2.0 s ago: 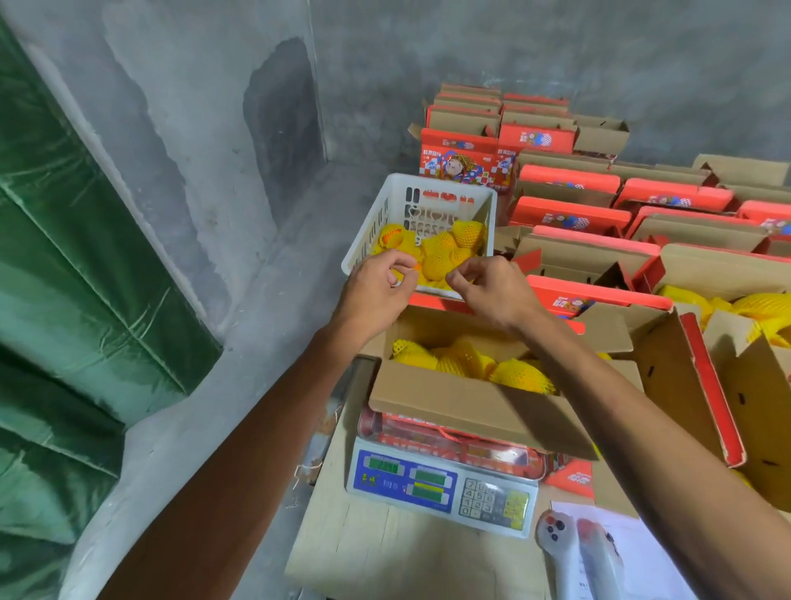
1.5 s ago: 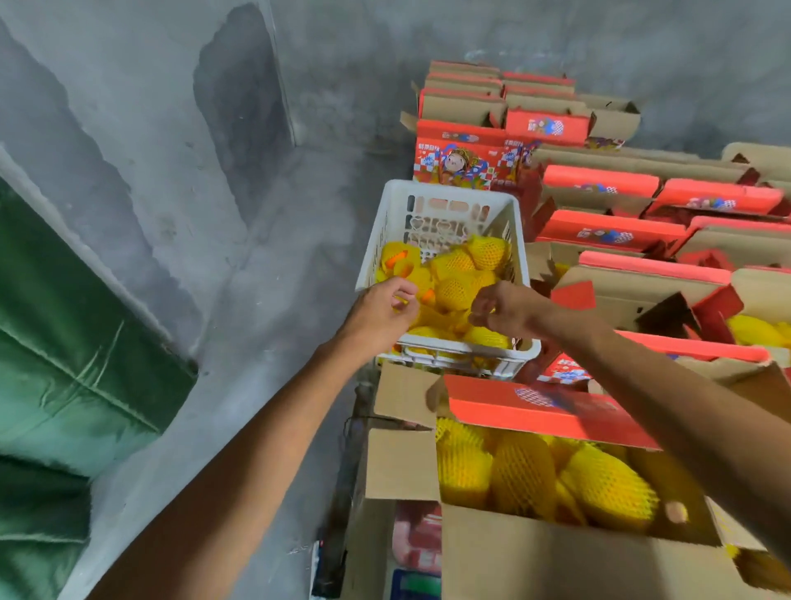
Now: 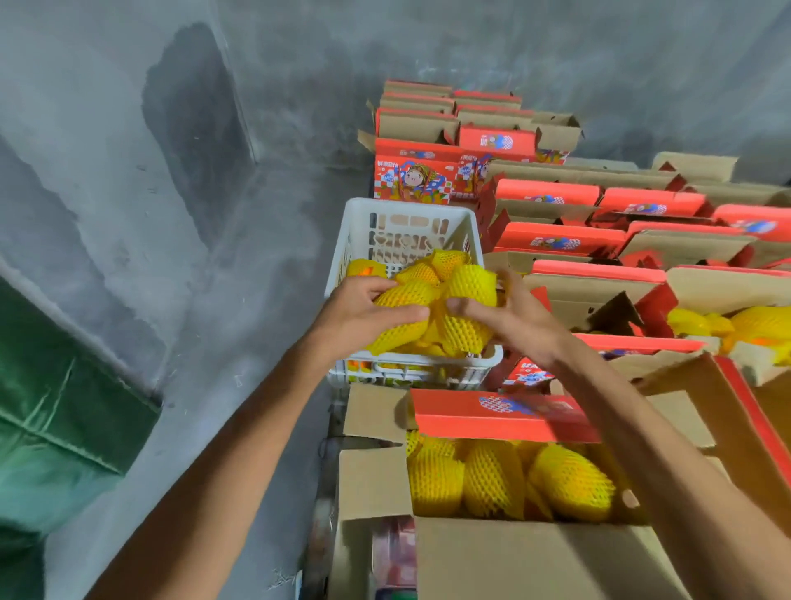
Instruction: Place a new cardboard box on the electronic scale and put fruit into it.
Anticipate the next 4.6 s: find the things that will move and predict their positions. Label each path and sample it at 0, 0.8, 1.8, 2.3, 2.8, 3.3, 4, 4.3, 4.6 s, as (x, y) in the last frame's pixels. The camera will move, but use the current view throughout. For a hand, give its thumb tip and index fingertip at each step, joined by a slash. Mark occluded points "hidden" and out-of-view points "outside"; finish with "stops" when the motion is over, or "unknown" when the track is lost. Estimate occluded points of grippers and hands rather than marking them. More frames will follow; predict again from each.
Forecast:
fruit in yellow foam net: (402, 314) (495, 500) (482, 445) (491, 450) (479, 446) (468, 446) (452, 445) stops
fruit in yellow foam net: (468, 309) (604, 490) (549, 482) stops
left hand: (432, 311)/(417, 278) (561, 554)/(507, 462) (518, 478)/(482, 398) (527, 485)/(499, 417) (515, 473)/(503, 409) (526, 470)/(514, 454) (447, 359)/(447, 346) (385, 314)/(385, 308) (366, 316)/(371, 308)
right hand: (451, 300)/(480, 271) (632, 546)/(606, 476) (562, 468)/(559, 434) (561, 465)/(555, 435) (564, 461)/(559, 441) (538, 463)/(533, 457) (467, 354)/(467, 343) (436, 332)/(437, 324) (426, 337)/(423, 317)

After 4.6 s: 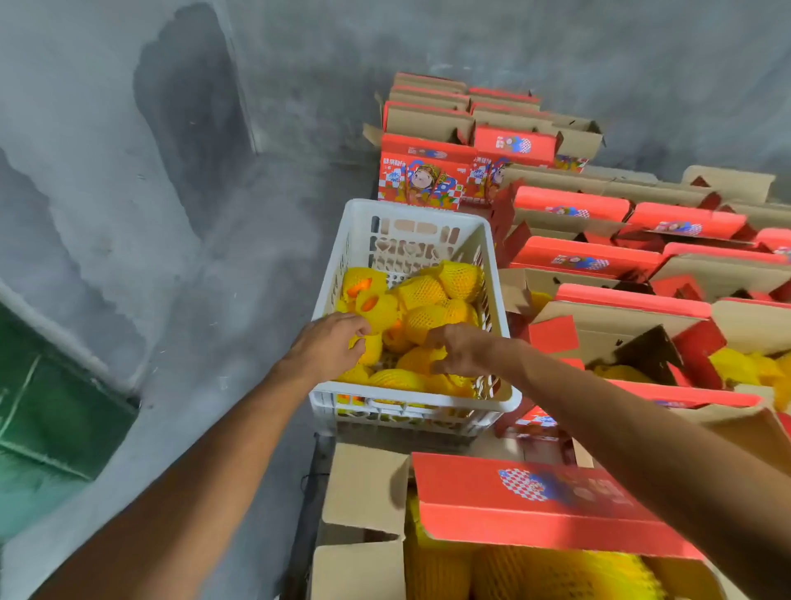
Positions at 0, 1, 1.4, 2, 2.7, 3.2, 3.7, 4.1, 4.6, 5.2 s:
red cardboard fruit box: (538, 544) (538, 544) (538, 544) (538, 544) (538, 544) (538, 544) (538, 544) (544, 566) outside outside
fruit in yellow foam net: (431, 322) (409, 324) (446, 358) outside outside outside stops
left hand: (362, 340)/(368, 330) (366, 328)/(365, 333) (381, 329)/(399, 311) outside/(545, 561) outside/(528, 552) outside outside outside outside unknown
right hand: (431, 368)/(428, 342) (396, 339)/(410, 303) (457, 332)/(440, 327) outside/(593, 595) outside outside outside/(711, 576) (609, 593)/(602, 498) (730, 577)/(708, 546) unknown

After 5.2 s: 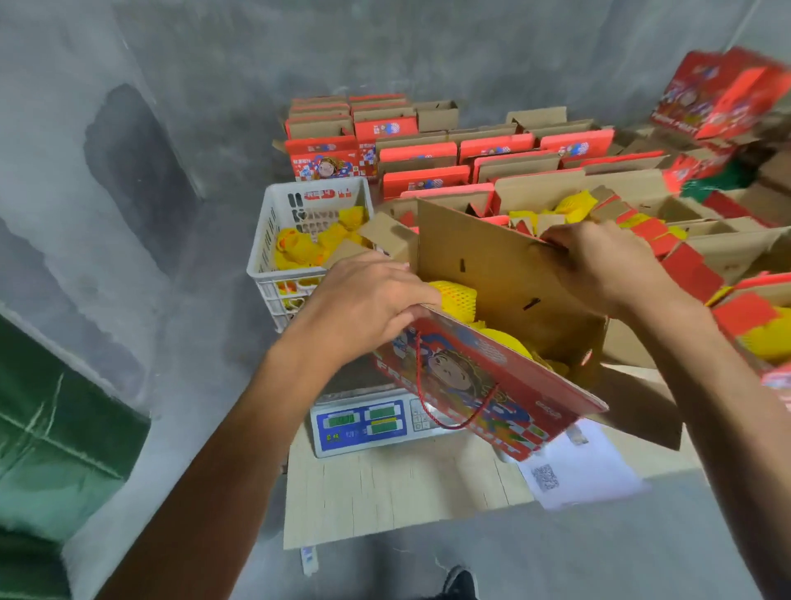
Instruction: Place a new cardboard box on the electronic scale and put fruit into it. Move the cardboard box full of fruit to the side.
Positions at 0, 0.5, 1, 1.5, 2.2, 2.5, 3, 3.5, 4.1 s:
red cardboard fruit box: (494, 340) (746, 392) outside (685, 279) (641, 279) (656, 280) stops
red cardboard fruit box: (766, 340) (766, 340) (766, 340) (766, 340) (766, 340) (766, 340) (766, 340) (789, 343) outside
left hand: (422, 307)/(433, 300) (663, 340)/(679, 336) (718, 274)/(739, 273) (611, 229)/(623, 232) (596, 243)/(599, 250) (692, 246)/(701, 255) outside outside outside
right hand: (549, 252)/(548, 252) outside outside (754, 230)/(764, 249) (680, 259)/(672, 263) (716, 258)/(701, 255) outside outside outside

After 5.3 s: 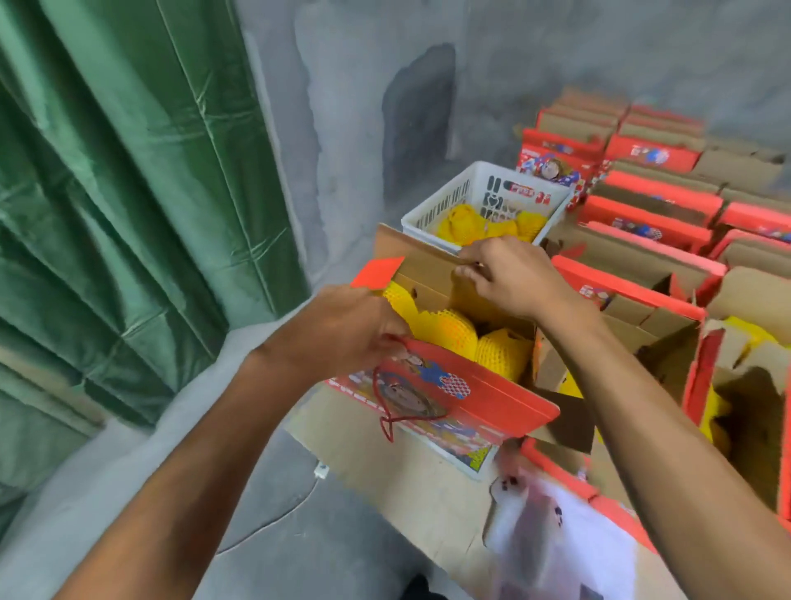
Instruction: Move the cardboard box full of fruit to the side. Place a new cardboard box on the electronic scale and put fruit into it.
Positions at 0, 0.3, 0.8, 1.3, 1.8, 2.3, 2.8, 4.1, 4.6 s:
red cardboard fruit box: (445, 359) (454, 297) (465, 286) (458, 296) stops
fruit in yellow foam net: hidden hidden hidden hidden hidden hidden (447, 271) (438, 289) (443, 280)
left hand: (410, 345)/(415, 333) (421, 278)/(420, 276) (444, 259)/(434, 264) (461, 237)/(451, 253) (466, 237)/(469, 243) (458, 261)/(459, 263) (424, 312)/(438, 290) (382, 261)/(389, 249) (384, 257)/(391, 247)
right hand: (462, 267)/(466, 275) (472, 225)/(469, 231) (494, 225)/(485, 220) (489, 213)/(485, 217) (481, 232)/(477, 242) (472, 253)/(468, 261) (461, 306)/(467, 280) (448, 298)/(429, 290) (438, 298)/(450, 264)

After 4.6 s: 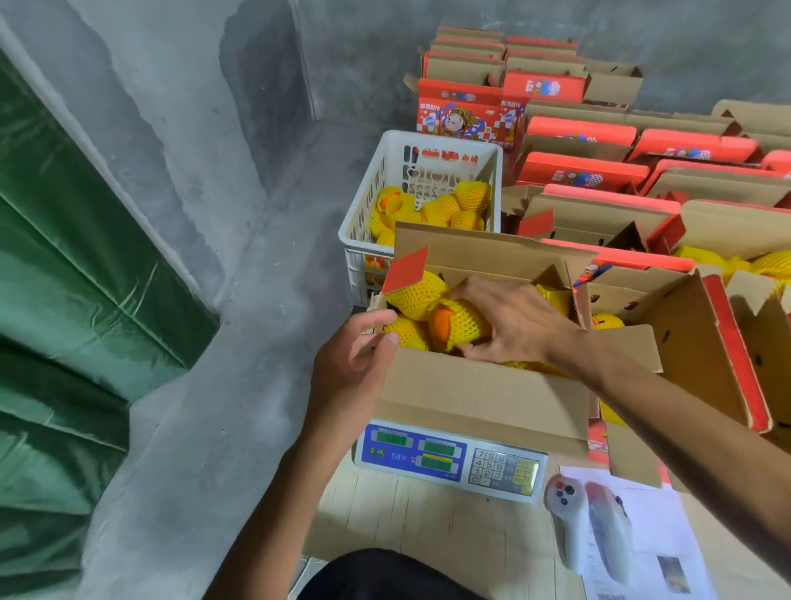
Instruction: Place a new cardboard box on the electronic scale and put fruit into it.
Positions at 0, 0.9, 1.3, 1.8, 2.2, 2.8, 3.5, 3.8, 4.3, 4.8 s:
fruit in yellow foam net: (457, 324) (393, 353) (369, 344) (382, 337) (335, 345) (295, 360) (307, 353) (321, 349) (304, 327) hidden
fruit in yellow foam net: (417, 293) (417, 293) (417, 293) (417, 293) (417, 293) (417, 293) (414, 297) (444, 282) (377, 334) hidden
left hand: (391, 334)/(396, 316) (401, 340)/(394, 327) (354, 343)/(358, 316) (360, 327)/(347, 306) (326, 325)/(350, 321) (279, 343)/(292, 332) (302, 343)/(322, 340) (300, 338)/(335, 348) (327, 323)/(362, 317) unknown
right hand: (459, 349)/(454, 297) (427, 343)/(427, 321) (380, 370)/(394, 332) (376, 348)/(403, 317) (338, 390)/(360, 328) (452, 330)/(454, 311) (399, 312)/(438, 280) (418, 291)/(477, 280) (357, 354)/(390, 323) (374, 342)/(407, 319)

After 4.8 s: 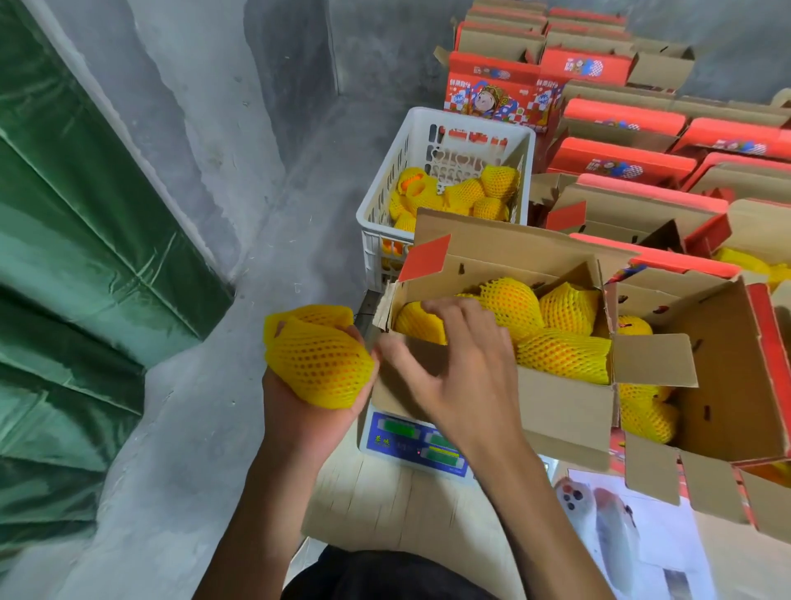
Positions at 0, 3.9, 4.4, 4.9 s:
fruit in yellow foam net: hidden (441, 195) (459, 210) hidden
right hand: (389, 336)/(424, 312) (418, 159)/(435, 178) (452, 173)/(461, 190) (447, 194)/(451, 214)

